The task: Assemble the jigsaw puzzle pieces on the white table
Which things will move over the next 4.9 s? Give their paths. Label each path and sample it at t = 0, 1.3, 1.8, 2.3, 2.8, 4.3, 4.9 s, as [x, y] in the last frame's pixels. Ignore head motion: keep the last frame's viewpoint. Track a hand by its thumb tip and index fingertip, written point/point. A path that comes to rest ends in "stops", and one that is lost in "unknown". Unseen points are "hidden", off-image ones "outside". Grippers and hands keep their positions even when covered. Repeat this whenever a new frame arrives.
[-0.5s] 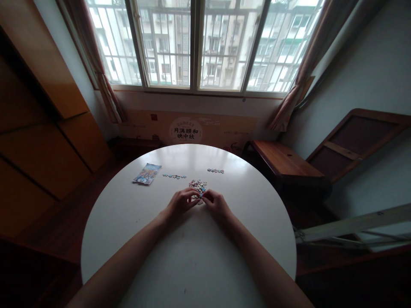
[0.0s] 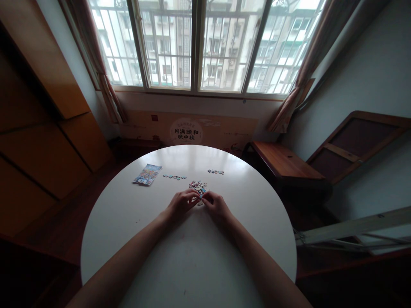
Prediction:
small jigsaw puzzle piece: [200, 198] hidden hidden hidden hidden [163, 179] [163, 179]
left hand: [199, 201]/[201, 201] [170, 186]/[169, 186] [171, 187]/[168, 184] [170, 186]/[166, 184] [170, 184]/[167, 178] [195, 199]/[196, 195] [191, 195]/[194, 192]

